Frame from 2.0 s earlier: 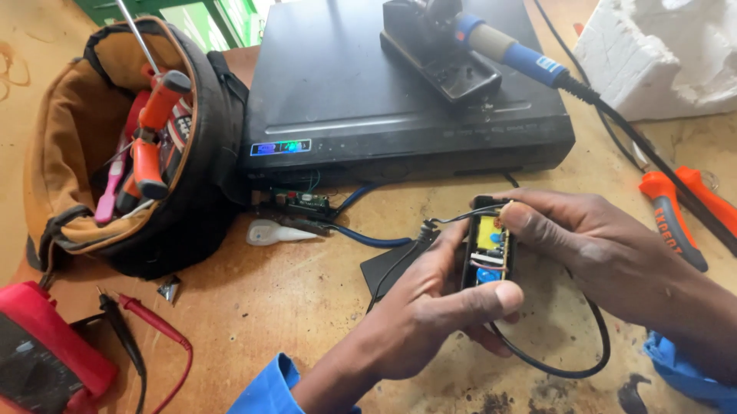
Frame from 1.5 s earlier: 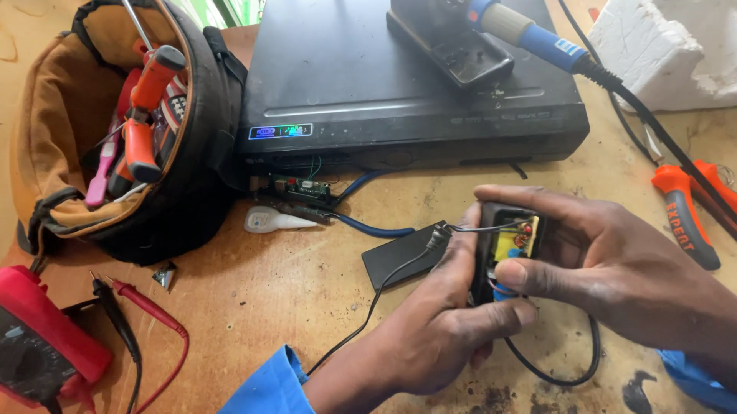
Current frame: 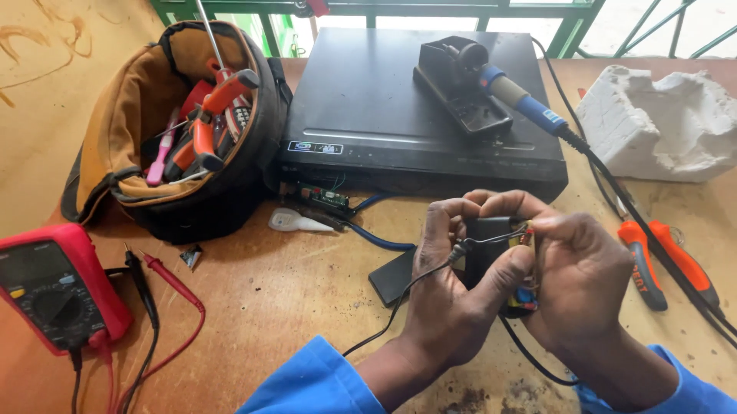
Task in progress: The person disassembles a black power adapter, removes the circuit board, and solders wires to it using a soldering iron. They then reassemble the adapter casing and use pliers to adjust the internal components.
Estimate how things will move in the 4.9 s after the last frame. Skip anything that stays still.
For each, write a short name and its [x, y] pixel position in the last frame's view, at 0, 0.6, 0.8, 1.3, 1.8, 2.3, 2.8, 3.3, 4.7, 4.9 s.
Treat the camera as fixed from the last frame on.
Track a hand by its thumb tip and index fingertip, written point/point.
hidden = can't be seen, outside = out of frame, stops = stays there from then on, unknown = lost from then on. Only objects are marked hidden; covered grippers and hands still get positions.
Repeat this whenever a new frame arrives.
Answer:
black power adapter with exposed circuit board: [502, 262] [471, 278] [465, 274] [448, 263] [440, 246] [466, 263] [462, 256] [457, 248] stops
orange and grey flat-nose pliers: [647, 244] [647, 244] [647, 244] [647, 244] [647, 244] [641, 232] [651, 232] [639, 276] [558, 300] [561, 298]
left hand: [526, 254]/[487, 220] [493, 237]/[479, 242] [485, 240]/[464, 248] [468, 234]/[467, 211] [445, 203]/[449, 206] [461, 207]/[477, 227] [465, 205]/[468, 227] [484, 200]/[466, 225] [500, 213]/[460, 242] [499, 207]/[456, 241]
right hand: [542, 226]/[504, 224] [546, 199]/[467, 217] [536, 220]/[461, 212] [498, 211]/[436, 208] [534, 189]/[518, 205] [633, 238]/[652, 257] [663, 247]/[676, 281] [631, 303]/[644, 322] [554, 326]/[543, 326] [555, 324]/[549, 328]

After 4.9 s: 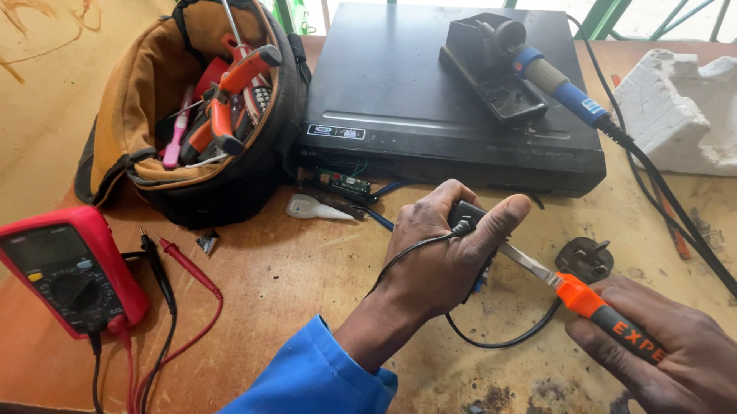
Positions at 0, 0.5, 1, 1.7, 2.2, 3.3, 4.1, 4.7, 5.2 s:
black power adapter with exposed circuit board: [472, 244] [467, 246] [457, 232] [454, 231] [394, 184] [412, 217] [418, 213] [427, 213] [427, 213]
orange and grey flat-nose pliers: [580, 297] [573, 297] [551, 313] [546, 314] [635, 284] [506, 277] [521, 294] [535, 303] [549, 310]
left hand: [524, 202]/[475, 235] [507, 199]/[471, 234] [468, 162]/[455, 223] [490, 174]/[448, 222] [400, 113]/[395, 168] [421, 160]/[409, 192] [462, 199]/[420, 205] [467, 212]/[434, 201] [466, 220]/[454, 209]
right hand: [572, 323]/[564, 326] [572, 329]/[575, 336] [555, 345]/[551, 339] [541, 341]/[544, 356] [637, 319]/[630, 294] [517, 310]/[522, 306] [530, 327]/[559, 334] [546, 341]/[571, 342] [556, 338]/[576, 348]

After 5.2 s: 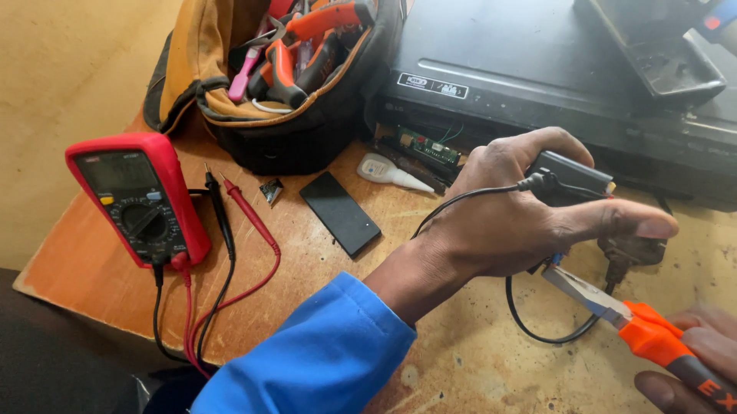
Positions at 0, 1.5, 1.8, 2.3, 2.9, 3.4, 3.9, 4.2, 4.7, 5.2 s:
black power adapter with exposed circuit board: [564, 201] [542, 214] [546, 211] [548, 210] [549, 214] [544, 217] [548, 248] [552, 247] [569, 268] [580, 281]
orange and grey flat-nose pliers: [653, 335] [674, 282] [668, 281] [663, 281] [664, 263] [706, 252] [676, 276] [680, 274] [672, 278] [665, 265]
left hand: [654, 223]/[592, 200] [613, 195]/[554, 205] [614, 192]/[557, 204] [612, 190]/[560, 202] [572, 137]/[564, 181] [562, 137]/[573, 195] [549, 180]/[575, 190] [555, 170]/[567, 210] [572, 187]/[617, 246] [587, 197]/[645, 240]
right hand: [640, 362]/[662, 377] [655, 319]/[676, 338] [648, 323]/[664, 335] [642, 323]/[668, 340] [652, 311]/[632, 283] [680, 294]/[688, 254] [665, 319]/[648, 316] [670, 319]/[652, 329] [663, 323]/[644, 322] [659, 311]/[641, 309]

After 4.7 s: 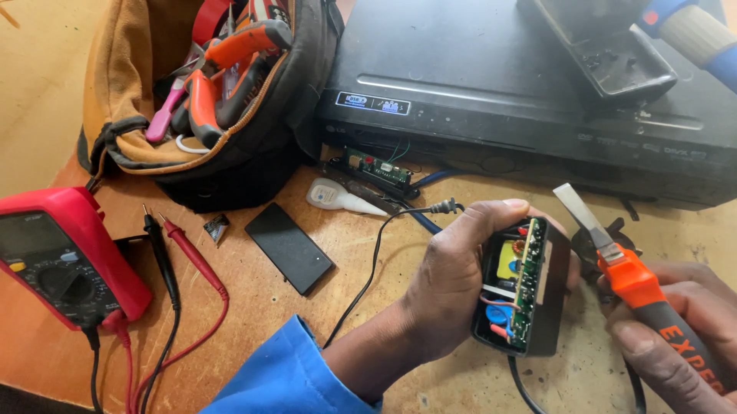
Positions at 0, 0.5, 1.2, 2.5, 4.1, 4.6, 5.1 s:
black power adapter with exposed circuit board: [521, 285] [536, 295] [531, 305] [480, 308] [474, 309] [479, 307] [483, 310]
orange and grey flat-nose pliers: [632, 279] [626, 266] [623, 261] [640, 347] hidden hidden [604, 349]
left hand: [518, 199]/[565, 259] [535, 207]/[596, 248] [540, 218]/[555, 261] [485, 375]/[490, 233] [485, 373]/[467, 246] [489, 372]/[471, 244] [493, 379]/[485, 250]
right hand: [625, 329]/[610, 327] [622, 315]/[607, 311] [609, 302]/[607, 280] [623, 334]/[630, 346] unknown

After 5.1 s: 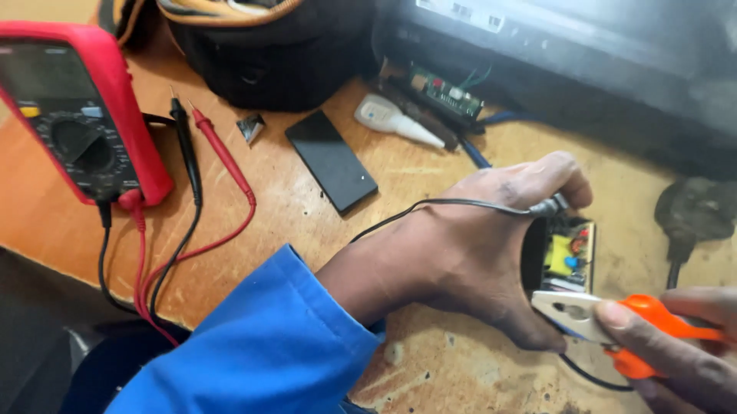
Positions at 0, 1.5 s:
black power adapter with exposed circuit board: [562, 267] [687, 287]
orange and grey flat-nose pliers: [636, 334] [714, 319]
left hand: [558, 337]/[578, 204] [701, 346]/[695, 222]
right hand: [590, 349]/[560, 311] [686, 368]/[672, 289]

